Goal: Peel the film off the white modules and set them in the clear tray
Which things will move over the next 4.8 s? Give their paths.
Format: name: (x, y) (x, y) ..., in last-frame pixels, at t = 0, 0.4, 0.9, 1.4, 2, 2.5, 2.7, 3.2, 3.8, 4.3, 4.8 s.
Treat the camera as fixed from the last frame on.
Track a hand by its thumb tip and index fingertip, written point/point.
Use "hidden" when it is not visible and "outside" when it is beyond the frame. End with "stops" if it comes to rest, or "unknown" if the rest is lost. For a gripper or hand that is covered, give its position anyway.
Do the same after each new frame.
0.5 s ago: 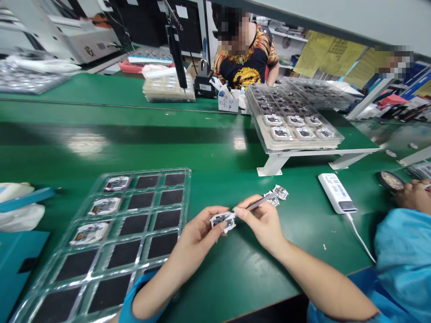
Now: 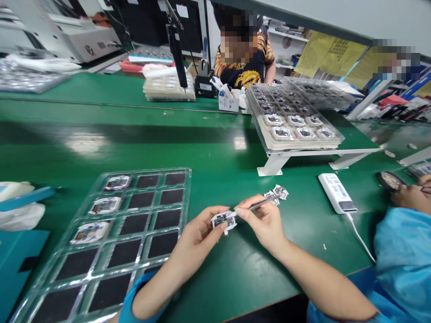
left hand: (232, 223)/(231, 213) (230, 220)/(231, 212) (227, 214)/(228, 212) (224, 213)/(229, 214) (224, 217)/(231, 214) (228, 224)/(233, 214) (227, 225)/(233, 214) (226, 225)/(233, 215) (225, 226)/(234, 217) (227, 220)/(232, 216) (223, 212)/(228, 218)

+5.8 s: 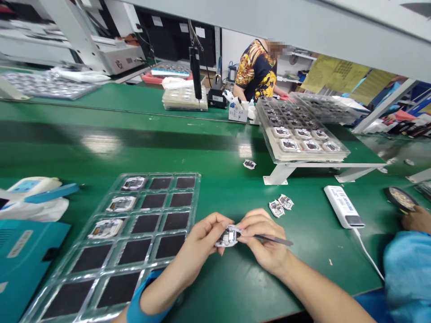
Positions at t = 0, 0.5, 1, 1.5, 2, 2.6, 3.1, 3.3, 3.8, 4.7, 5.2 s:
metal tweezers: (266, 238) (263, 225) (261, 221) (259, 226) (259, 226) (267, 224) (263, 234) (263, 233) (271, 223) (260, 212) (260, 213)
white electronic module: (228, 237) (227, 237) (226, 236) (227, 233) (228, 233) (246, 225) (210, 154) (196, 155) stops
white electronic module: (249, 164) (249, 164) (249, 164) (249, 164) (249, 164) (249, 164) (249, 164) (249, 164) (243, 181) (229, 227) (232, 228)
left hand: (234, 219)/(230, 231) (233, 220)/(233, 231) (234, 220)/(231, 233) (233, 221)/(234, 228) (232, 223)/(233, 228) (237, 226)/(232, 219) (212, 157)/(208, 152) (228, 163)/(224, 153) (239, 189)/(231, 180) (231, 224)/(233, 217) (236, 229)/(236, 221)
right hand: (242, 235)/(239, 239) (243, 226)/(244, 226) (243, 224)/(245, 223) (241, 226)/(241, 228) (241, 227)/(242, 227) (248, 224)/(247, 223) (245, 232)/(245, 232) (246, 231)/(245, 232) (253, 219)/(255, 220) (246, 212)/(249, 214) (243, 215)/(246, 216)

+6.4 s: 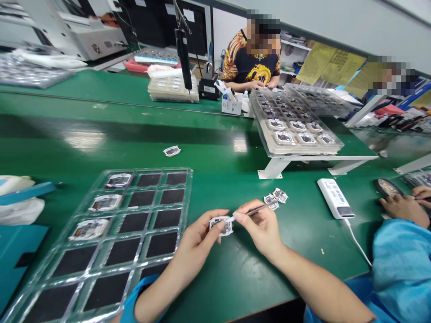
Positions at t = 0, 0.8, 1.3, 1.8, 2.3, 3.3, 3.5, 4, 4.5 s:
metal tweezers: (255, 211) (251, 214) (253, 208) (253, 210) (253, 210) (251, 215) (251, 215) (257, 237) (252, 218)
left hand: (227, 222)/(228, 215) (220, 218)/(228, 217) (223, 222)/(230, 218) (223, 225)/(231, 219) (223, 228)/(231, 218) (222, 216)/(227, 222) (223, 215)/(227, 224) stops
right hand: (235, 214)/(238, 214) (232, 218)/(235, 217) (234, 213)/(236, 213) (235, 214)/(238, 214) (234, 216)/(238, 216) (233, 218)/(236, 216) (233, 220)/(236, 219) (229, 236)/(227, 242) (231, 223)/(233, 224)

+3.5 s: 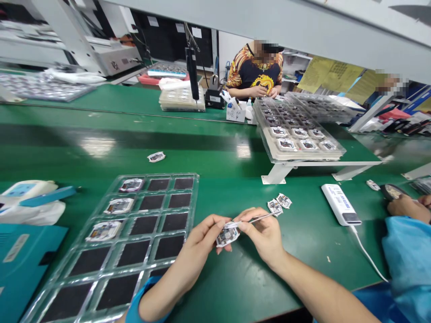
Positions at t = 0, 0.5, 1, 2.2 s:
metal tweezers: (255, 219) (261, 240) (256, 222) (257, 222)
right hand: (238, 224)/(241, 222) (235, 239)/(233, 244) (236, 226)/(238, 227) (238, 225)/(241, 223)

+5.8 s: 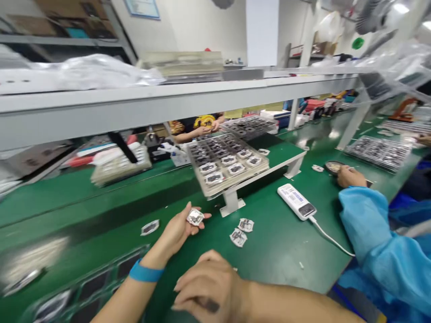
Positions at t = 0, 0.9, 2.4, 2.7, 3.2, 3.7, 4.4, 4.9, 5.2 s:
metal tweezers: (202, 302) (192, 277) (193, 270) (195, 268) (200, 264) (200, 263) (199, 267) (202, 266) (198, 276)
white electronic module: (195, 216) (170, 309) (168, 307) (168, 307) (174, 306) (175, 303) (175, 302) (173, 305) (171, 306)
left hand: (194, 203)/(202, 209) outside/(185, 281) (173, 300)/(185, 283) (176, 301)/(185, 284) (182, 303)/(189, 285) (179, 304)/(189, 284) (178, 302)/(187, 282) (175, 295)/(186, 286) (175, 292)/(183, 289)
right hand: (170, 313)/(177, 311) (180, 286)/(184, 282) (178, 279)/(189, 274) (179, 279)/(189, 275) (178, 283)/(189, 278) (178, 280)/(189, 276) (178, 282)/(187, 280) (179, 283)/(187, 282) (177, 289)/(181, 291)

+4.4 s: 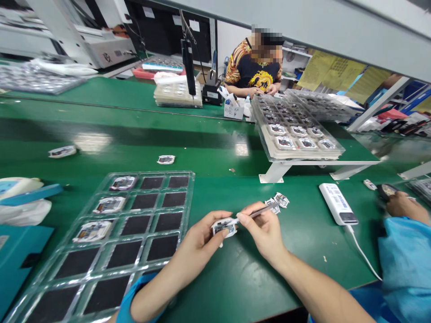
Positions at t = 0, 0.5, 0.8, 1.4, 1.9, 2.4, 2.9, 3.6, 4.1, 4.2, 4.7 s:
left hand: (230, 228)/(232, 217) (230, 223)/(232, 220) (232, 220)/(230, 221) (228, 219)/(232, 223) (228, 225)/(234, 223) (228, 231)/(234, 221) (229, 228)/(235, 221) (230, 229)/(234, 223) (225, 216)/(231, 218) stops
right hand: (238, 215)/(242, 217) (238, 216)/(241, 218) (238, 220)/(239, 223) (234, 221)/(237, 222) (237, 215)/(240, 217) (238, 215)/(241, 217) (239, 216)/(242, 218) (238, 219)/(242, 220) (241, 218)/(244, 215) (240, 219)/(243, 216) (237, 224)/(239, 222)

